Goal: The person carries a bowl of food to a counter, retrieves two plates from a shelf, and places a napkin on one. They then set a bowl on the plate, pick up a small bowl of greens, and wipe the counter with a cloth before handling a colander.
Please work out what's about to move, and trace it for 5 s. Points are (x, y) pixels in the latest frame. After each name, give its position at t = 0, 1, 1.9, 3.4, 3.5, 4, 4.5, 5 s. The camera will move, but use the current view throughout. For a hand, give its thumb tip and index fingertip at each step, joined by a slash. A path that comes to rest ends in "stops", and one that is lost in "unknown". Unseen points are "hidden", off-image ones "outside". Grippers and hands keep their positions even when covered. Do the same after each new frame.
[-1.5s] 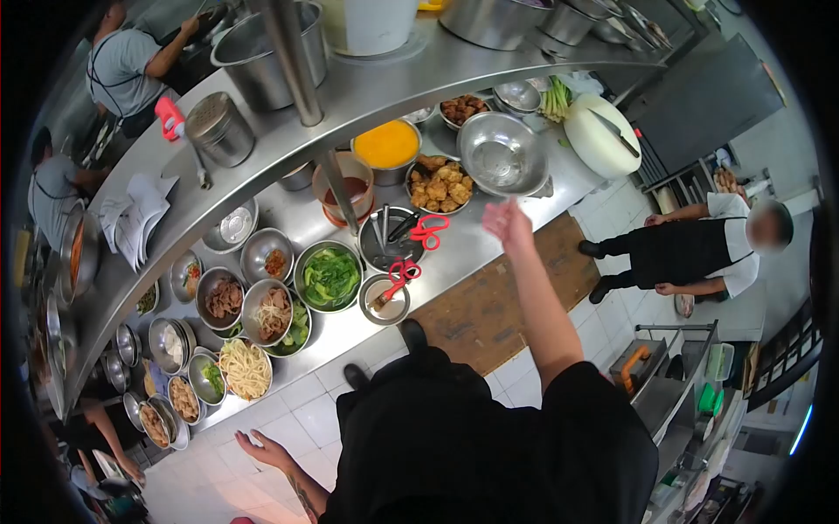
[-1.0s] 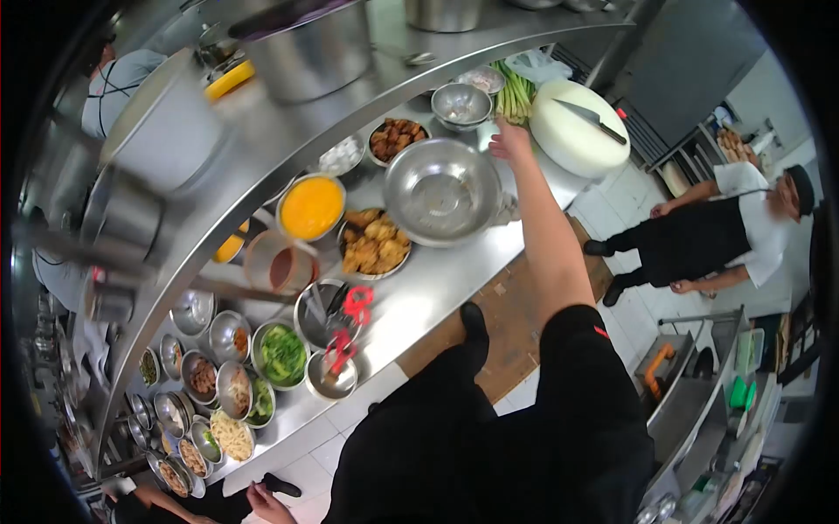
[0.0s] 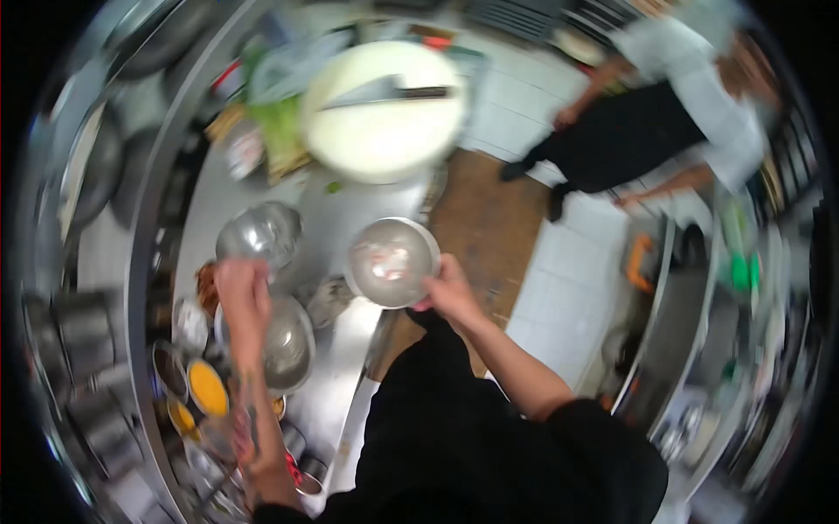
small steel bowl: (393, 262) (674, 448) hidden hidden hidden hidden hidden hidden
small steel bowl: (260, 238) (681, 449) hidden hidden hidden hidden hidden hidden
white dish of green beans: (221, 508) (221, 508) (221, 508) (221, 508) (221, 508) (220, 501) (210, 506) outside
left hand: (258, 273)/(261, 271) (441, 437)/(437, 422) outside outside outside outside outside outside
right hand: (422, 274)/(427, 261) (669, 450)/(665, 445) (364, 468)/(363, 455) (414, 513)/(416, 510) outside (224, 507)/(224, 498) (223, 511)/(217, 504) outside

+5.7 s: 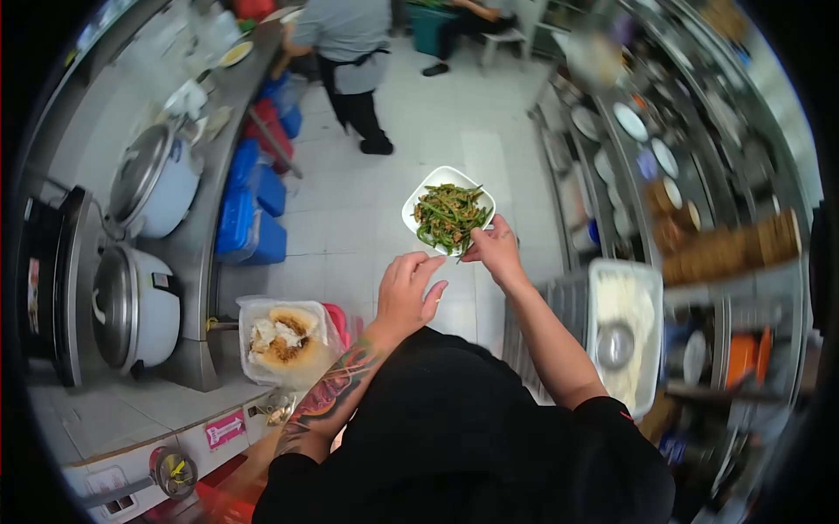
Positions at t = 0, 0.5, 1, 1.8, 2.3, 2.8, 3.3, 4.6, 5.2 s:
white dish of green beans: (448, 212) (290, 129) (242, 102) hidden hidden hidden hidden hidden hidden
left hand: (442, 284)/(442, 260) (287, 130)/(286, 127) (223, 165)/(211, 167) (458, 252)/(466, 262) (493, 383)/(495, 387) (521, 458)/(526, 459) (587, 495)/(589, 492) (471, 221)/(469, 219) (483, 149)/(480, 150)
right hand: (474, 229)/(477, 222) (313, 137)/(319, 136) (255, 95)/(255, 95) (258, 148)/(268, 151) (317, 411)/(324, 414) outside outside (594, 423)/(592, 421) (564, 348)/(571, 352)

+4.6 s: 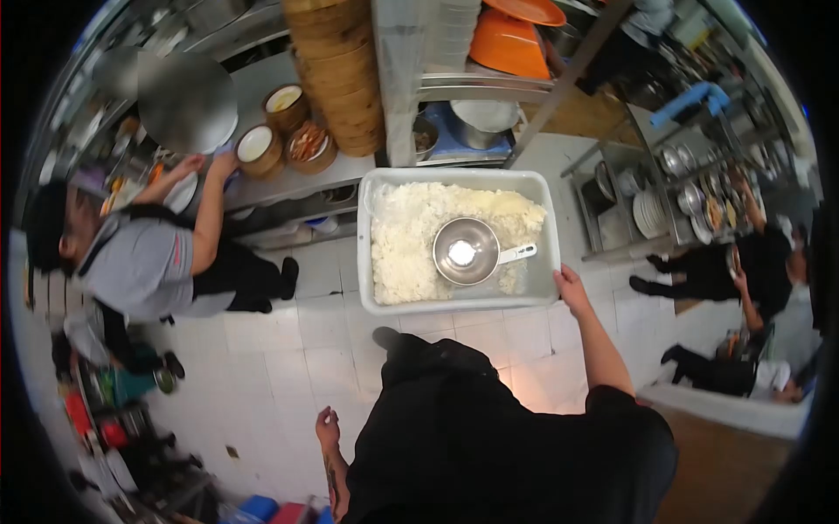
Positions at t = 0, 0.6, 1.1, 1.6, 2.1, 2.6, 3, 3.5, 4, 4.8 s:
left hand: (333, 408)/(329, 404) (249, 379)/(251, 379) (262, 426)/(262, 424) (292, 446)/(293, 444) (281, 425)/(281, 422) (279, 422)/(271, 412) (253, 274)/(256, 273) (222, 202)/(220, 202) (221, 202)/(219, 206) (210, 204)/(209, 202)
right hand: (555, 268)/(551, 263) (471, 351)/(476, 343) (372, 284)/(389, 268) (375, 286)/(386, 268) (376, 287)/(384, 270) (344, 305)/(337, 293) (303, 274)/(300, 271) (282, 159)/(282, 151) (265, 152)/(264, 146) (276, 169)/(275, 166)

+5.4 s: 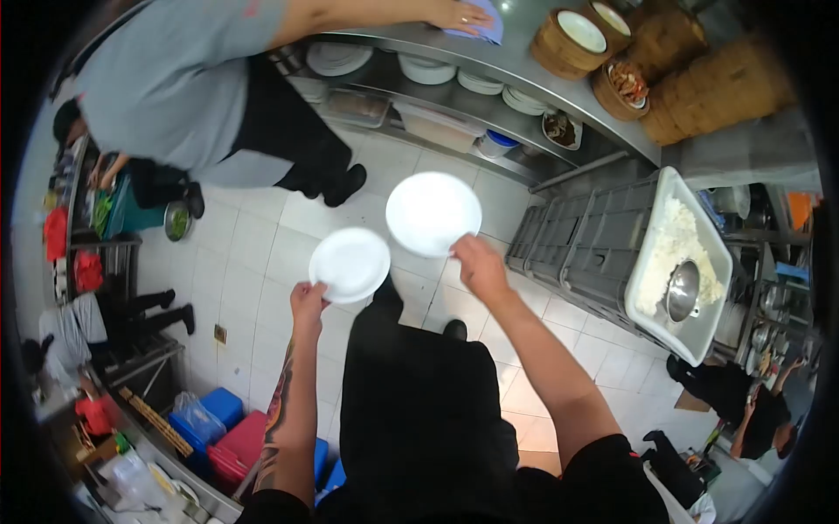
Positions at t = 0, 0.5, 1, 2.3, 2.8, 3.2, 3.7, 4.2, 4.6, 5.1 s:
flat white plate: (350, 265) (153, 314) (104, 199) outside (169, 3) (168, 2) outside (176, 2) (178, 7) (169, 18)
shallow white bowl: (434, 214) (138, 273) (131, 73) (188, 18) stops
white paper napkin: hidden hidden hidden hidden hidden hidden hidden outside outside (169, 18)
left hand: (321, 276)/(314, 277) (147, 336)/(144, 337) (95, 222)/(94, 221) (154, 2)/(154, 1) (156, 10)/(155, 9) (155, 9)/(154, 8) (157, 3)/(157, 2) (168, 8)/(169, 6) (167, 14)/(168, 12) (153, 25)/(152, 24)
right hand: (464, 254)/(456, 250) (179, 286)/(172, 288) (146, 86)/(143, 87) unknown

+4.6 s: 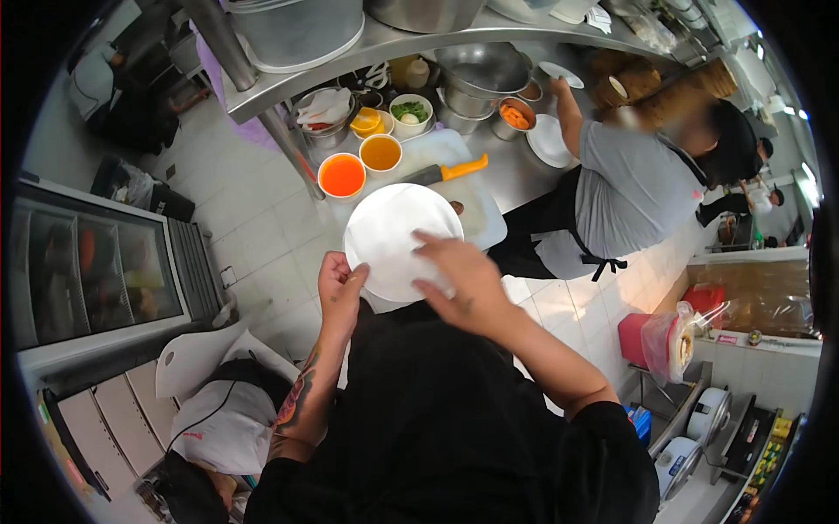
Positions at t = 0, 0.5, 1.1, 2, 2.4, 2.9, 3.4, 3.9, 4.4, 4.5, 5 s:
flat white plate: (402, 242) (316, 270) (361, 273) hidden hidden hidden hidden hidden hidden hidden hidden
shallow white bowl: (404, 247) (392, 247) (431, 277) (638, 415) (696, 369) (727, 315) (739, 251) (748, 228) (752, 217) (751, 215) (751, 201)
white paper napkin: (404, 241) (319, 269) (360, 275) hidden hidden hidden hidden hidden hidden hidden hidden
left hand: (365, 263)/(355, 261) (289, 297)/(281, 298) (337, 284)/(327, 279) (602, 389)/(599, 382) (680, 348)/(682, 341) (715, 301)/(715, 296) (728, 240)/(728, 236) (739, 218)/(739, 215) (746, 208)/(745, 206) (746, 206)/(746, 204) (748, 194)/(747, 194)
right hand: (431, 271)/(430, 249) (420, 248)/(425, 239) (473, 297)/(468, 280) (636, 426)/(634, 423) (693, 387)/(689, 383) (725, 330)/(722, 327) (739, 264)/(736, 262) (748, 239)/(745, 236) (751, 225)/(750, 223) (751, 223)/(750, 222) (751, 208)/(750, 206)

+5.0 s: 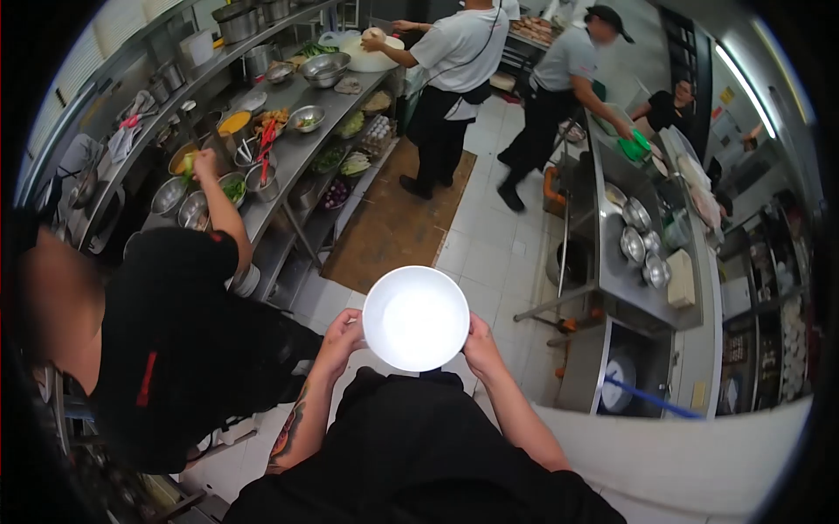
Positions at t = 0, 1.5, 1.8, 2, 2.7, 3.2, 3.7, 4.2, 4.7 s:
shallow white bowl: (416, 318) (358, 101) (332, 122) (318, 139) (297, 136) stops
small steel bowl of chopped greens: (307, 119) (307, 119) (307, 119) (307, 119) (304, 107) (315, 60) (316, 55) (315, 105) (308, 102)
left hand: (365, 319)/(368, 316) (308, 111)/(307, 115) (300, 128)/(303, 136) (299, 137)/(303, 146) (291, 146)/(291, 153) (298, 138)/(302, 156) (298, 138)/(302, 153) (296, 141)/(297, 159) (320, 226)/(317, 225)
right hand: (453, 324)/(448, 310) (372, 87)/(367, 87) (345, 106)/(339, 108) (331, 121)/(325, 124) (314, 93)/(318, 98) (331, 48)/(333, 49) (332, 46)/(333, 47) (326, 100)/(326, 108) (333, 123)/(335, 126)

